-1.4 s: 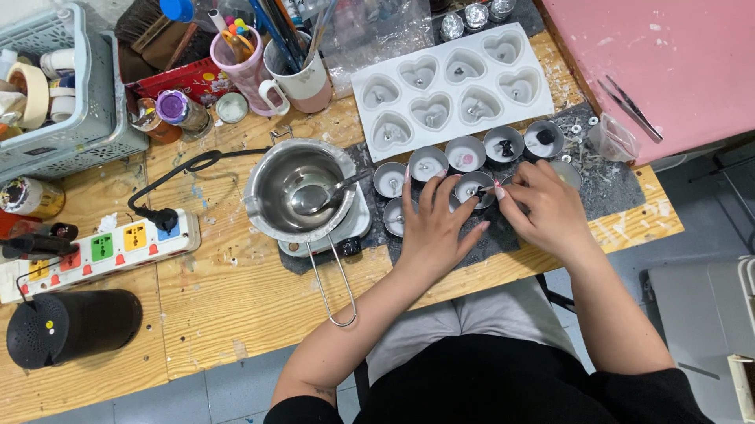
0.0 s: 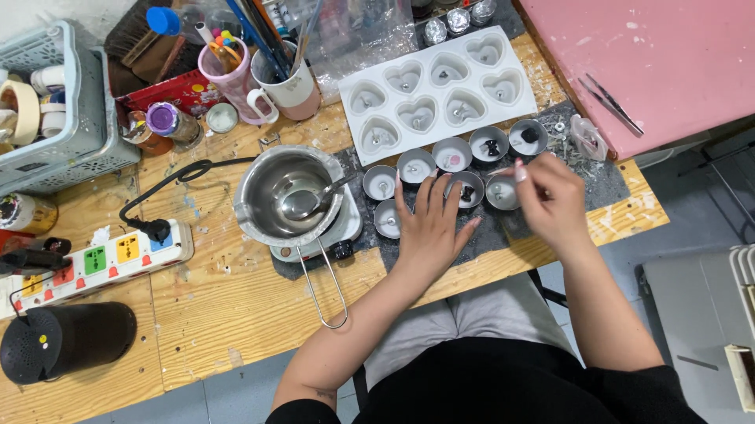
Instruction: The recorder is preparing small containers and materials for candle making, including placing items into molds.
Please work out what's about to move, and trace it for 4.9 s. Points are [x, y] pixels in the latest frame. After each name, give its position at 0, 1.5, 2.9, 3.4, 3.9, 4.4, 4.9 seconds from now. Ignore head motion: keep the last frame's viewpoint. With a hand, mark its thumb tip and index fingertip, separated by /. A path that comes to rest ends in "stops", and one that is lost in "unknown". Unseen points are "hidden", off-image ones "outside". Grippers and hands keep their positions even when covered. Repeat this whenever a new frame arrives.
small clear zip bag with red seal: [587, 138] [504, 190] [495, 212] [490, 219] [493, 204] [485, 206] [476, 209]
left hand: [477, 221]/[455, 185] [462, 214]/[466, 209] [468, 225]/[467, 212] [463, 221]/[458, 205] [457, 211]/[463, 205] [458, 213]/[449, 184] [444, 207]/[421, 173]
right hand: [518, 171]/[510, 171] [576, 186]/[535, 195] [506, 226]/[497, 206] [493, 236]/[480, 218] [492, 208]/[491, 196] [486, 212]/[482, 202] [475, 221]/[463, 202]

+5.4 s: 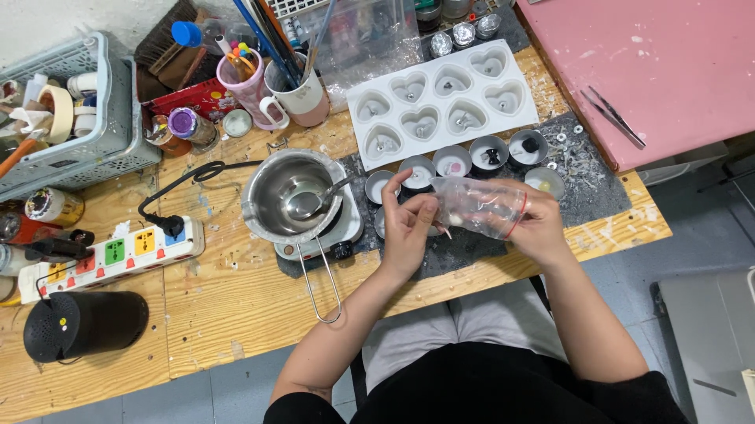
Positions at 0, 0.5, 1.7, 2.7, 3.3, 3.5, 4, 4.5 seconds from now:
small clear zip bag with red seal: [479, 206] [471, 211] [472, 207] [473, 209] [483, 208] [485, 209] [489, 213] [588, 138]
left hand: [431, 203]/[410, 174] [439, 204]/[421, 175] [435, 200]/[435, 180] [437, 203]/[435, 174] [437, 202]/[437, 176] [440, 202]/[438, 179] [444, 203]/[454, 192] [469, 227]/[474, 204]
right hand: [481, 218]/[477, 196] [470, 223]/[460, 200] [493, 204]/[492, 189] [473, 225]/[472, 209] [483, 219]/[484, 208] [492, 222]/[488, 208] [539, 215]/[534, 204] [643, 129]/[642, 132]

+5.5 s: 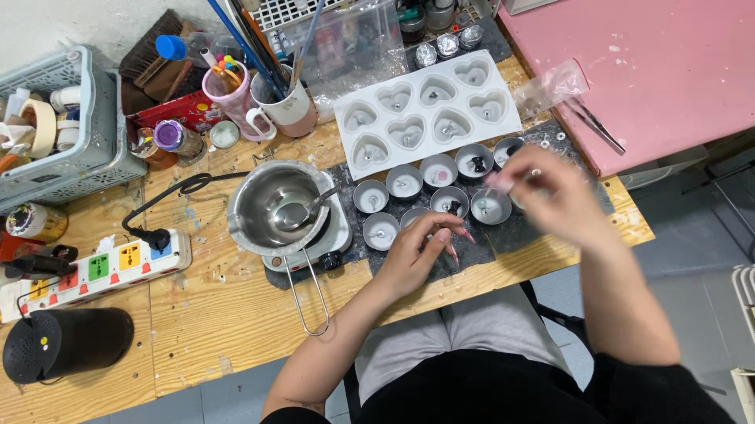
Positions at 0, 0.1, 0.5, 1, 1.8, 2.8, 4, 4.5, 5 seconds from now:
metal tweezers: [596, 126] [596, 126] [596, 126] [590, 130] [510, 188] [491, 191] [453, 158] [451, 159] [443, 166]
left hand: [448, 233]/[459, 222] [446, 235]/[457, 234] [442, 230]/[448, 240] [434, 216]/[442, 214] [436, 219]/[441, 216] [440, 218]/[446, 215] [448, 230]/[428, 193] stops
right hand: [501, 183]/[500, 178] [480, 216]/[474, 210] [515, 182]/[517, 177] [595, 156]/[614, 159] [529, 194]/[512, 181] [501, 191]/[510, 183] [455, 155]/[459, 149] [454, 156]/[461, 146] [448, 166]/[450, 159]

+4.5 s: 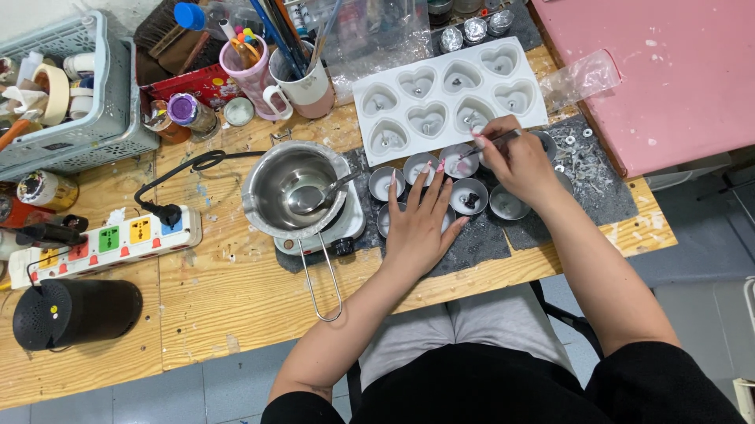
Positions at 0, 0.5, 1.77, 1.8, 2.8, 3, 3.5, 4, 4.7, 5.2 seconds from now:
metal tweezers: [488, 144] [481, 150] [524, 141] [531, 144] [552, 207] [547, 201] [602, 199] [614, 204] [550, 202] [595, 194]
left hand: [465, 221]/[447, 182] [466, 221]/[447, 182] [465, 221]/[452, 184] [464, 221]/[453, 185] [491, 242]/[494, 204] [490, 242]/[494, 204] [502, 244]/[506, 205] [517, 234]/[508, 188] [517, 231]/[501, 193] [516, 231]/[502, 191]
right hand: [478, 144]/[485, 133] [470, 154]/[472, 147] [512, 142]/[514, 137] [519, 143]/[520, 139] [541, 209]/[545, 203] [535, 199]/[541, 197] [586, 196]/[594, 197] [603, 199]/[613, 196] [535, 201]/[544, 196] [568, 190]/[575, 190]

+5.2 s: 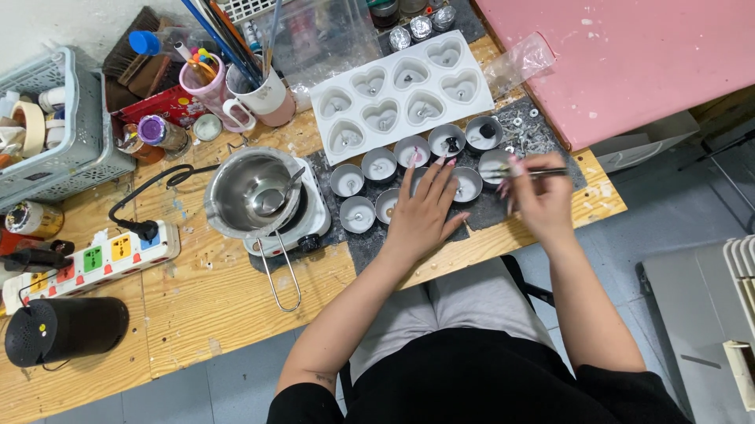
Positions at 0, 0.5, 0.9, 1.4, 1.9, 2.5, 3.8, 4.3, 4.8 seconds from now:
metal tweezers: [528, 172] [513, 133] [518, 128] [542, 124] [470, 137] [472, 90] [439, 96] [403, 111] [400, 94]
left hand: [468, 216]/[451, 179] [468, 156]/[465, 124] [467, 156]/[468, 127] [437, 144]/[443, 120] [431, 158]/[438, 146] [411, 150]/[403, 134] [391, 149]/[377, 148] [391, 158]/[374, 139] [394, 160]/[375, 139]
right hand: [509, 172]/[517, 171] [498, 133]/[511, 128] [504, 127]/[513, 122] [525, 117]/[540, 114] [460, 140]/[473, 133] [466, 80]/[481, 82] [430, 92]/[445, 92] [395, 120]/[400, 110] [393, 96]/[405, 92]

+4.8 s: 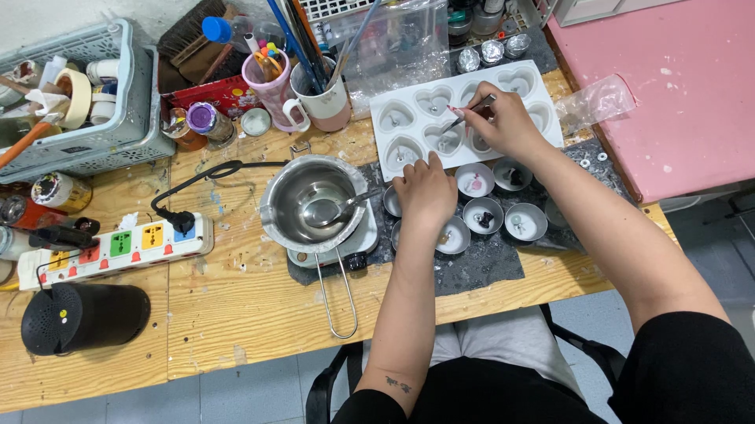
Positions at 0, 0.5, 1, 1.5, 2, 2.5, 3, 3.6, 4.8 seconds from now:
metal tweezers: [468, 113] [466, 125] [467, 119] [470, 119] [470, 120] [476, 118] [491, 111] [424, 127] [427, 139]
left hand: [448, 179]/[429, 154] [451, 181]/[430, 157] [454, 180]/[432, 157] [456, 179]/[434, 159] [457, 178]/[437, 159] [459, 181]/[436, 160] [478, 188]/[456, 158] [479, 185]/[459, 178] [484, 184]/[470, 187]
right hand: [461, 114]/[473, 112] [463, 129]/[469, 123] [462, 122]/[472, 116] [464, 120]/[475, 116] [465, 120]/[477, 117] [471, 118]/[484, 114] [485, 106]/[500, 105] [416, 128]/[428, 125] [422, 139]/[432, 137]

